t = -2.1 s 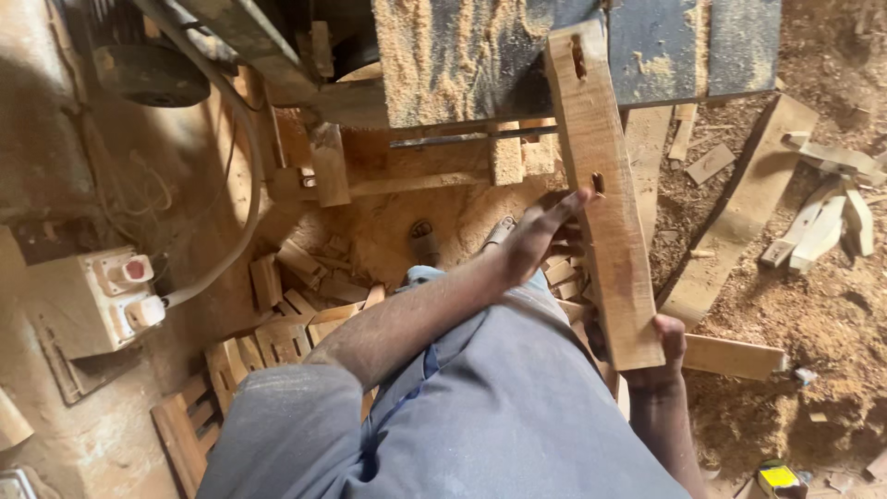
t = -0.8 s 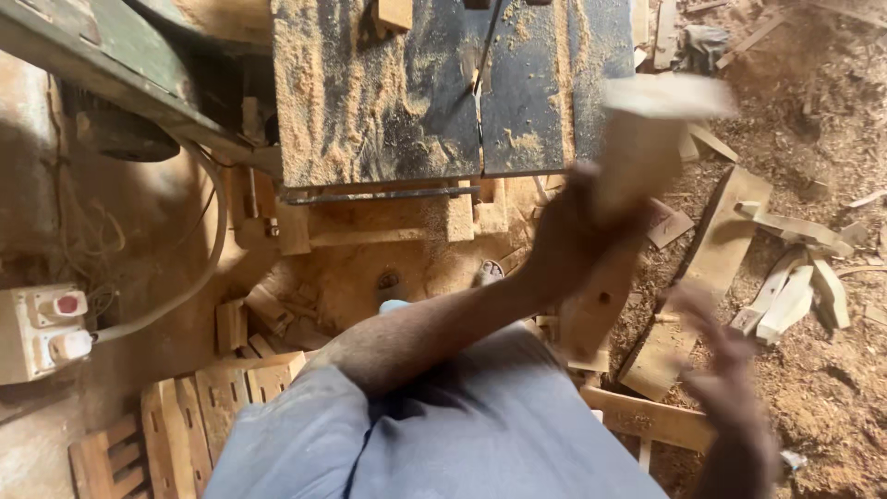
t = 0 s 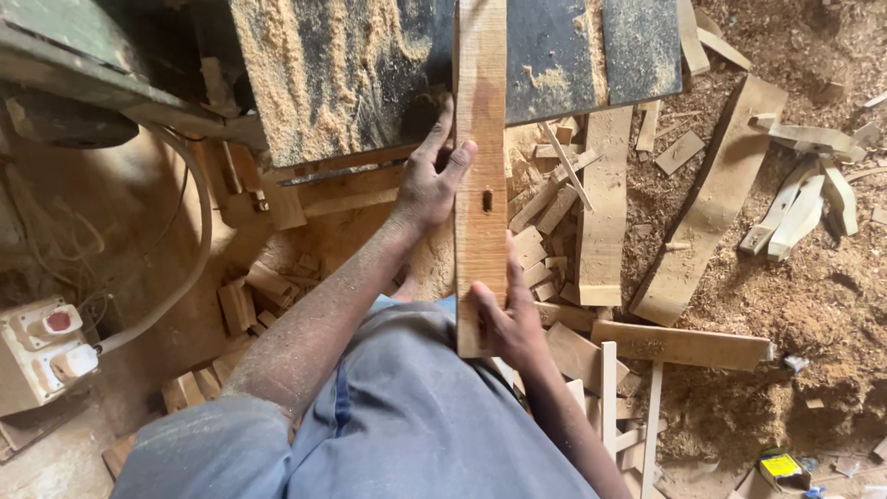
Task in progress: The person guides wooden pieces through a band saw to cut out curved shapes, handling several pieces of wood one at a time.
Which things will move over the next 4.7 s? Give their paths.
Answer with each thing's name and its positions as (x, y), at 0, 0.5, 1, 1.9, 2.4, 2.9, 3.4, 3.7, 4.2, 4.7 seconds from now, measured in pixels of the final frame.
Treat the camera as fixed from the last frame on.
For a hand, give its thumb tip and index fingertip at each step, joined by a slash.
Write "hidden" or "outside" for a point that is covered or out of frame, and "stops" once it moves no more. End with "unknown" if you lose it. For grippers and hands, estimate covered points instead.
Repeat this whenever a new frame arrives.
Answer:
curved wooden plank with mortise slots: (481, 155) (476, 155) (474, 153) (475, 147) (477, 147) (470, 154) (468, 151) stops
left hand: (470, 148)/(448, 100) (470, 137)/(453, 91) (469, 134)/(451, 89) (464, 129)/(448, 88) (470, 142)/(454, 103) (459, 180)/(436, 149) (453, 212)/(434, 179) (451, 206)/(442, 172) (453, 200)/(444, 168) (452, 188)/(445, 163)
right hand: (474, 285)/(507, 232) (462, 276)/(495, 226) (458, 274)/(492, 223) (458, 270)/(493, 219) (460, 268)/(495, 217) (447, 267)/(488, 211) (445, 266)/(487, 211) (444, 263)/(485, 207) (445, 256)/(488, 201) (448, 246)/(492, 192)

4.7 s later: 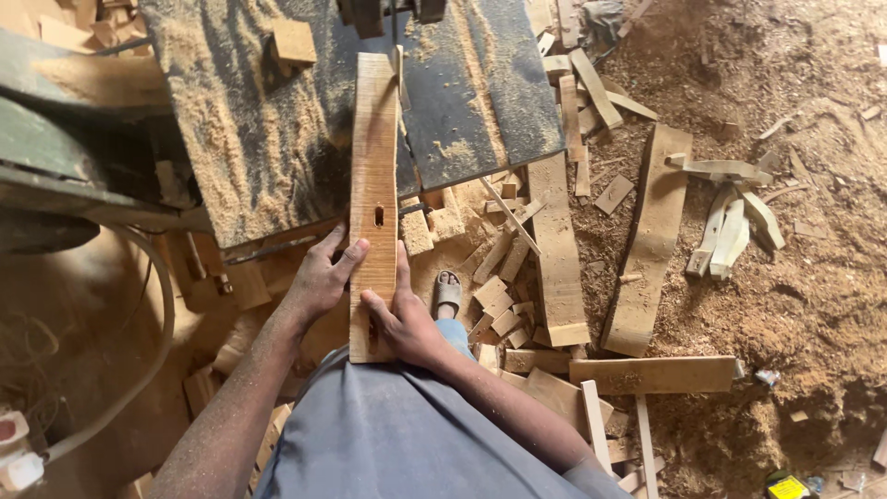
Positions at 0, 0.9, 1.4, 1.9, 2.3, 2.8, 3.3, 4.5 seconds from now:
curved wooden plank with mortise slots: (374, 205) (399, 218) (443, 204) (446, 152) (449, 143) (446, 140) (447, 139) (435, 155)
left hand: (365, 241)/(363, 221) (412, 259)/(387, 275) (313, 156)/(291, 128) (315, 126)/(300, 113) (318, 118)/(305, 106) (317, 114)/(304, 103) (323, 118)/(302, 101) (306, 102)/(301, 89)
right hand: (367, 295)/(406, 242) (426, 309)/(445, 247) (568, 250)/(567, 236) (566, 161)/(569, 165) (567, 153)/(569, 158) (567, 147)/(572, 153) (568, 145)/(572, 151) (548, 186)/(557, 193)

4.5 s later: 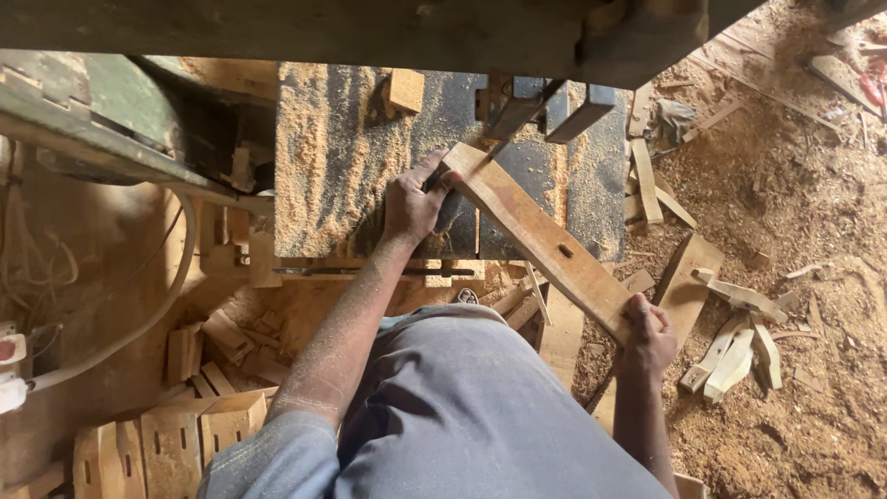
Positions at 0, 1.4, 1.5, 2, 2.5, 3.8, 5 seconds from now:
curved wooden plank with mortise slots: (546, 244) (525, 257) (524, 257) (542, 243) (669, 338) (508, 318) (510, 301)
left hand: (455, 174)/(444, 152) (463, 153)/(454, 130) (463, 151)/(455, 128) (450, 168)/(446, 162) (616, 372)/(621, 286) (506, 329)/(476, 288) (506, 318)/(479, 279)
right hand: (638, 298)/(642, 304) (586, 346)/(583, 344) (579, 347)/(580, 344) (632, 301)/(631, 300) (836, 382)/(862, 347) (524, 416)/(544, 374) (528, 403)/(548, 363)

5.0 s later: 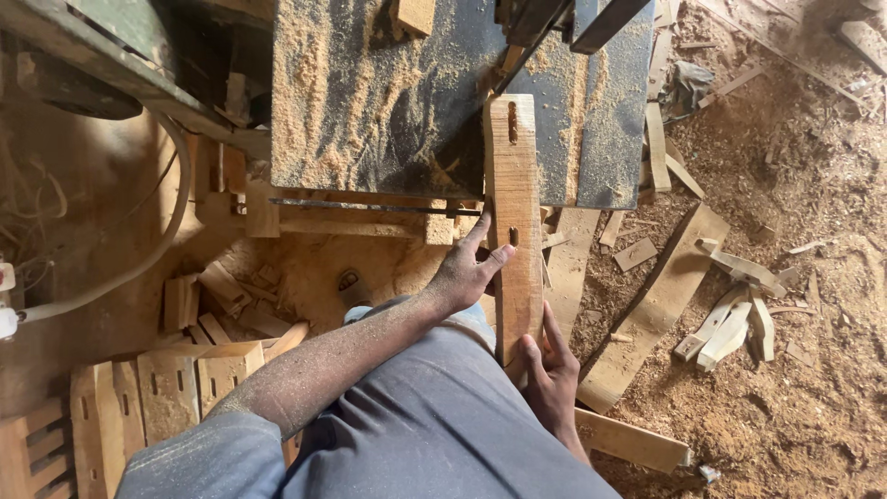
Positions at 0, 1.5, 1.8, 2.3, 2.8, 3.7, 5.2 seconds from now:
curved wooden plank with mortise slots: (517, 236) (515, 239) (517, 234) (519, 219) (520, 212) (520, 202) (519, 176)
left hand: (511, 250)/(485, 213) (507, 257)/(486, 211) (510, 255)/(487, 212) (513, 267)/(490, 217) (524, 249)/(495, 199) (523, 255)/(497, 207) (524, 223)/(499, 184)
right hand: (526, 339)/(550, 303) (520, 345)/(546, 308) (524, 338)/(549, 302) (532, 320)/(550, 285) (539, 307)/(558, 274) (541, 293)/(558, 259) (539, 261)/(559, 227)

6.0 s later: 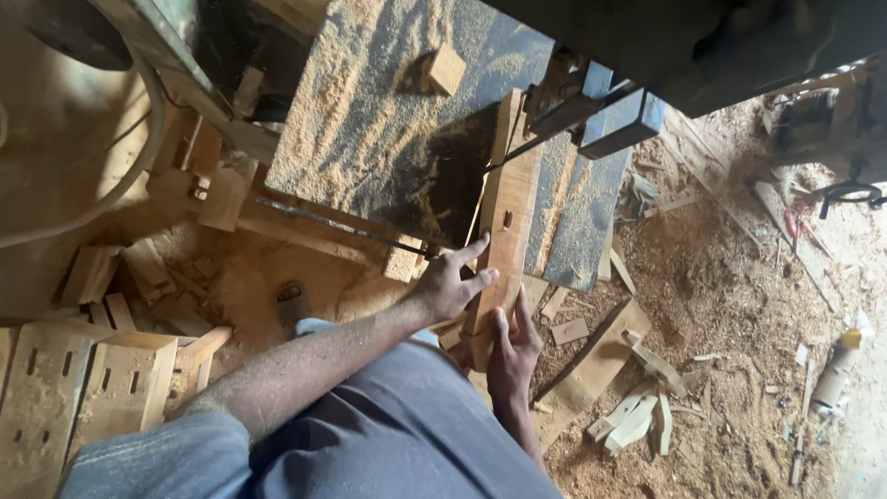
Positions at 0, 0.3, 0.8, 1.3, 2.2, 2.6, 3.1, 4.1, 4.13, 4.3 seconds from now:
curved wooden plank with mortise slots: (507, 222) (504, 215) (509, 213) (509, 215) (509, 211) (514, 214) (505, 204) stops
left hand: (494, 271)/(481, 232) (489, 268)/(478, 230) (491, 265)/(481, 226) (489, 269)/(481, 229) (496, 258)/(483, 219) (489, 291)/(476, 252) (477, 280)/(466, 244) (475, 277)/(468, 242) (475, 275)/(467, 241) (475, 271)/(467, 233)
right hand: (498, 308)/(524, 280) (495, 304)/(521, 277) (492, 303)/(520, 275) (488, 308)/(518, 281) (493, 296)/(525, 271) (496, 297)/(526, 272) (485, 294)/(515, 268) (481, 286)/(514, 261) stops

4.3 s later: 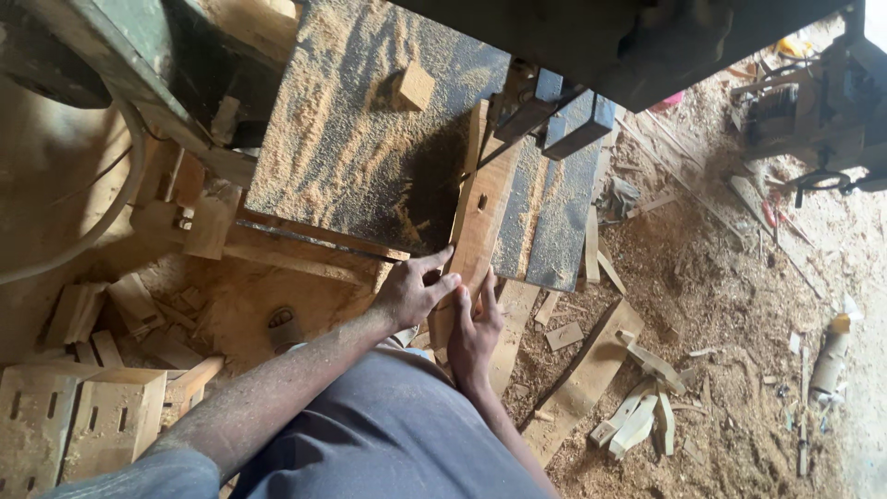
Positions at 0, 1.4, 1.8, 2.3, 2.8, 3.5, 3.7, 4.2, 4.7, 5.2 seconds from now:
curved wooden plank with mortise slots: (482, 205) (486, 194) (483, 191) (484, 191) (485, 187) (481, 180) (480, 179) (479, 173) (476, 168) (473, 164)
left hand: (459, 272)/(449, 238) (459, 255)/(448, 229) (458, 253)/(438, 236) (449, 305)/(433, 256) (445, 300)/(438, 247) (442, 288)/(441, 236) (441, 283)/(441, 230) (446, 270)/(444, 219) (447, 260)/(444, 211) (449, 247)/(445, 200)
right hand: (462, 289)/(490, 263) (425, 315)/(482, 273) (426, 312)/(478, 273) (433, 314)/(481, 271) (432, 304)/(484, 263) (435, 293)/(483, 256) (435, 290)/(482, 251) (436, 279)/(483, 240) (436, 264)/(484, 229) (438, 254)/(484, 218)

